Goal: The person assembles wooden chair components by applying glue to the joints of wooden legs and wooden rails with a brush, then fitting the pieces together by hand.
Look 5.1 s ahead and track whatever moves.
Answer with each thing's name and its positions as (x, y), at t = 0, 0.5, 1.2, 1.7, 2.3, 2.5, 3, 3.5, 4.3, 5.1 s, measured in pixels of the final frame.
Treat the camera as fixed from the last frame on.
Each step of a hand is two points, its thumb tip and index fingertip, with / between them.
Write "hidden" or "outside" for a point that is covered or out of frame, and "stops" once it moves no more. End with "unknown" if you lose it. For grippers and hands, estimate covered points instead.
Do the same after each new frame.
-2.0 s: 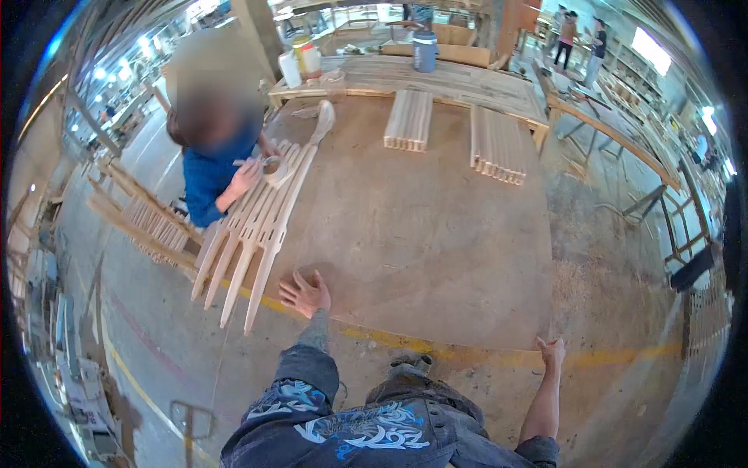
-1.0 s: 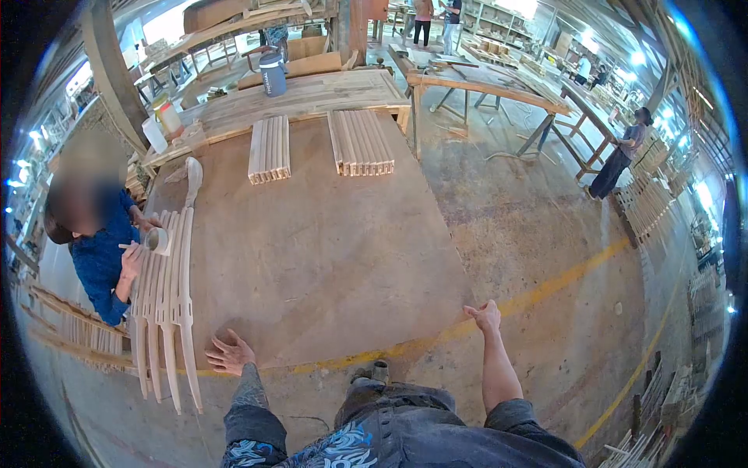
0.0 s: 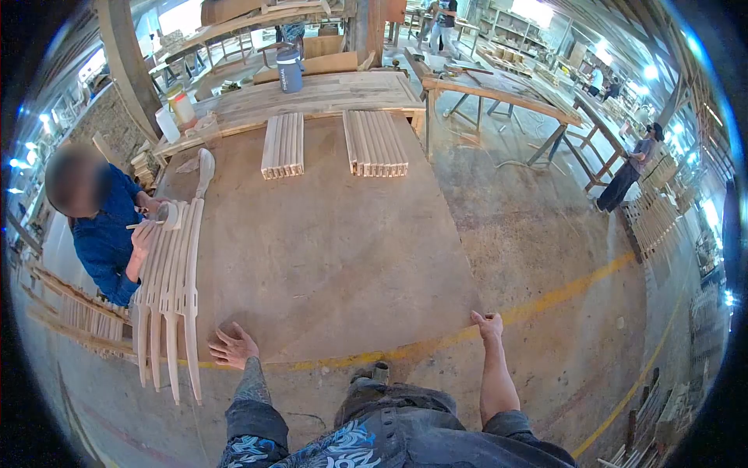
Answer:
right hand: (471, 314)/(487, 317) (484, 323)/(484, 319) stops

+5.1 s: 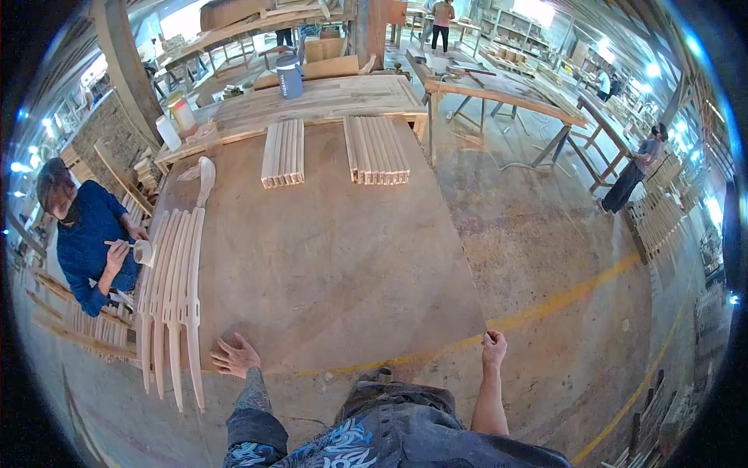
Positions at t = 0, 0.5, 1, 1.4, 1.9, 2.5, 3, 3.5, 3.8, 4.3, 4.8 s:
right hand: (486, 334)/(488, 333) (488, 335)/(489, 333) (485, 334)/(483, 334) (485, 333)/(484, 332) (484, 334)/(484, 334) (487, 334)/(488, 331) (482, 332)/(482, 332) (399, 311)/(411, 305) (389, 307)/(404, 302) (386, 305)/(403, 301) (394, 307)/(407, 301)

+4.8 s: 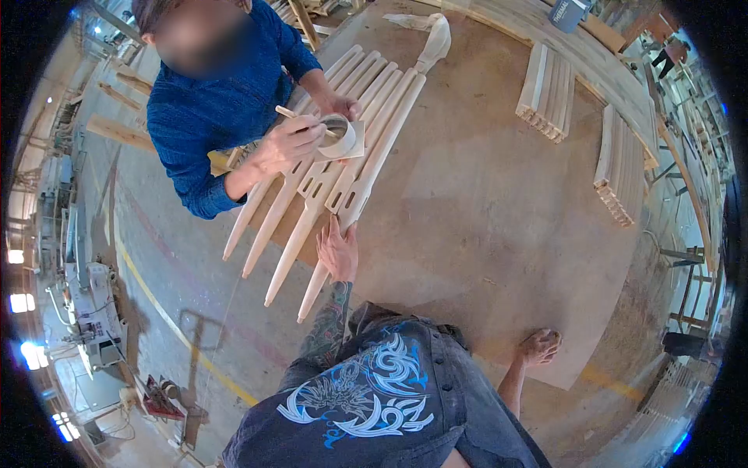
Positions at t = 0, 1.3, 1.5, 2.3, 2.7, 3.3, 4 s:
left hand: (353, 226)/(333, 214) (351, 227)/(334, 215) (353, 226)/(326, 209) (410, 239)/(392, 209) (434, 254)/(420, 217) (495, 327)/(507, 294) (424, 282)/(419, 256)
right hand: (548, 332)/(559, 334) (548, 330)/(559, 334) (548, 330)/(559, 333) (548, 330)/(558, 333) (547, 330)/(559, 335) (547, 330)/(559, 333) (452, 282)/(474, 265)

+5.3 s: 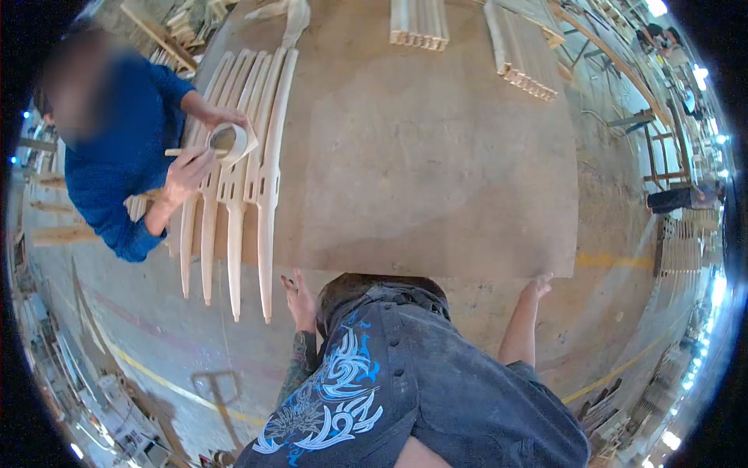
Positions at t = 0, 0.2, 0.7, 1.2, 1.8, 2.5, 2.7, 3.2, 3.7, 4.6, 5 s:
short curved wooden rail with tenon ends: (395, 20) (395, 20) (395, 20) (395, 20) (395, 20) (395, 20) (395, 20) (386, 10) (353, 139) (382, 137) (427, 111)
left hand: (309, 274)/(282, 272) (310, 244)/(306, 251) (333, 253)/(298, 237) (294, 240)/(300, 238) (329, 307)/(325, 314) (376, 176)/(369, 181) (401, 76)/(384, 70) (398, 41)/(392, 38) (353, 203)/(339, 192) (323, 212)/(318, 202) (383, 164)/(375, 154)
right hand: (552, 274)/(548, 286) (551, 263)/(541, 276) (553, 261)/(541, 274) (552, 263)/(541, 279) (552, 263)/(541, 277) (481, 174)/(501, 160) (445, 145)/(460, 130) (447, 145)/(466, 132) (497, 157)/(527, 141) (479, 97)/(455, 80) (449, 123)/(460, 93)

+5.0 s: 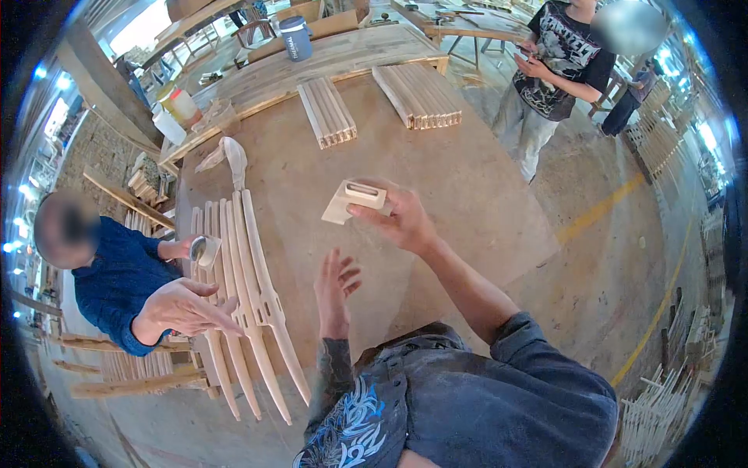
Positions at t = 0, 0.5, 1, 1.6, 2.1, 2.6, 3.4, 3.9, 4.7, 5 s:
short curved wooden rail with tenon ends: (353, 201) (375, 232) (340, 234) (362, 237) (367, 238) (395, 187) (342, 107) stops
left hand: (339, 256)/(334, 251) (394, 284)/(393, 272) (349, 245)/(352, 248) (389, 263)/(368, 248) (391, 263)/(368, 254) (329, 238)/(307, 236) stops
right hand: (354, 211)/(353, 186) (386, 211)/(374, 178) (383, 318)/(381, 282) (389, 306)/(388, 287) (395, 302)/(396, 289) (407, 218)/(411, 221) (348, 109)/(348, 111) (341, 145)/(354, 110) (309, 150)/(308, 149) (312, 150)/(312, 151)

